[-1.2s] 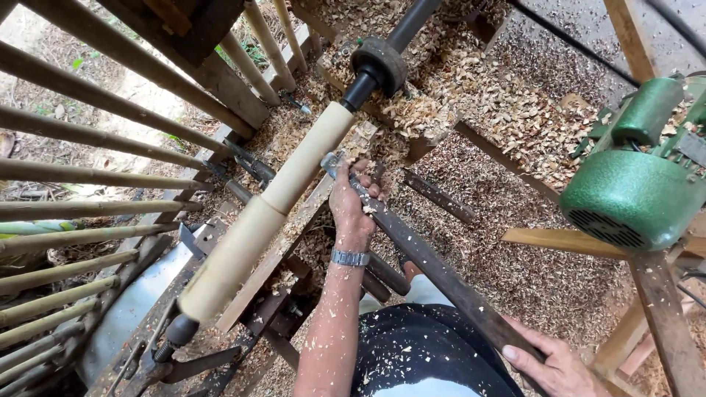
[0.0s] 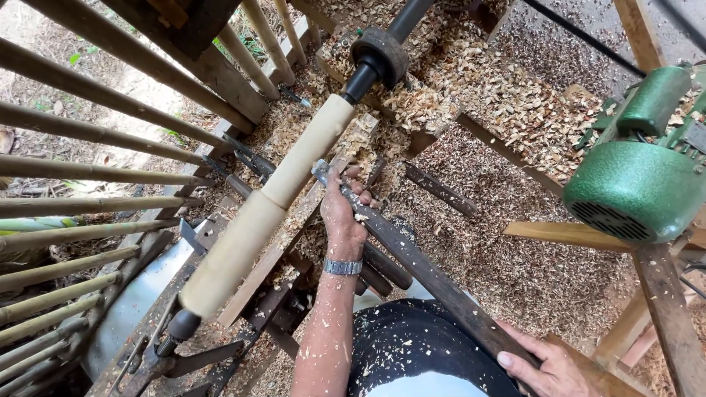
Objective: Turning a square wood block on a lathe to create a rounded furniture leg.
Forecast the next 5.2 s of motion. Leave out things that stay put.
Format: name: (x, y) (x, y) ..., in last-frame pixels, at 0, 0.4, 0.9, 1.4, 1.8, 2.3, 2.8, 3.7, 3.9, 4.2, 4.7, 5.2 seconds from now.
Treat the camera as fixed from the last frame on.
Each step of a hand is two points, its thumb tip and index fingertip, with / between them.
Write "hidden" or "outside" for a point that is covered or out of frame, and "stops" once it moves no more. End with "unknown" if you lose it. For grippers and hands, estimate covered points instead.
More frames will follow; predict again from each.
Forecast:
long wood-turning chisel: (452, 299) (451, 303) (446, 310) (441, 317) (493, 253) (492, 245) (488, 250) (483, 258) (482, 260) (480, 263) (479, 266) (475, 270)
left hand: (332, 171)/(356, 171) (328, 175)/(353, 174) (324, 183)/(347, 183) (314, 198)/(340, 194) (374, 118)/(398, 122) (371, 115)/(396, 118) (368, 119)/(393, 122) (363, 127)/(387, 130) (361, 129)/(385, 131) (361, 132)/(385, 133) (357, 134)/(382, 137) (354, 141)/(378, 142)
right hand: (502, 356)/(495, 322) (498, 361)/(494, 327) (497, 366)/(492, 332) (495, 368)/(486, 335) (531, 309)/(527, 279) (538, 300)/(532, 274) (532, 304)/(529, 280) (526, 314)/(523, 290) (527, 315)/(521, 290) (521, 316)/(520, 292) (521, 321)/(518, 294) (521, 327)/(515, 297)

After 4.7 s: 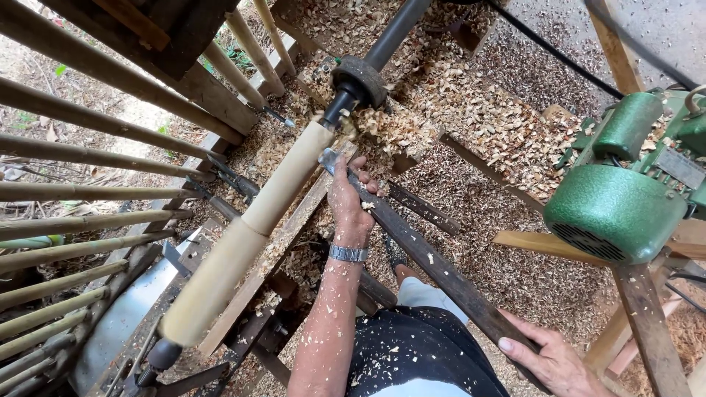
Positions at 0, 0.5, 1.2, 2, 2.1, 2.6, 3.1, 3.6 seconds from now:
long wood-turning chisel: (460, 290) (456, 294) (453, 302) (449, 308) (448, 308) (444, 314) (440, 324) (435, 334)
left hand: (338, 159)/(363, 161) (335, 165)/(359, 166) (331, 169)/(355, 171) (327, 175)/(352, 176) (325, 176)/(351, 178) (321, 182)/(347, 184) (317, 191)/(340, 193) (305, 205)/(331, 205)
right hand: (503, 343)/(501, 314) (503, 349)/(498, 317) (499, 354)/(494, 322) (495, 358)/(486, 326) (493, 359)/(486, 328) (490, 365)/(484, 334) (480, 374)/(477, 340) (474, 380)/(473, 350)

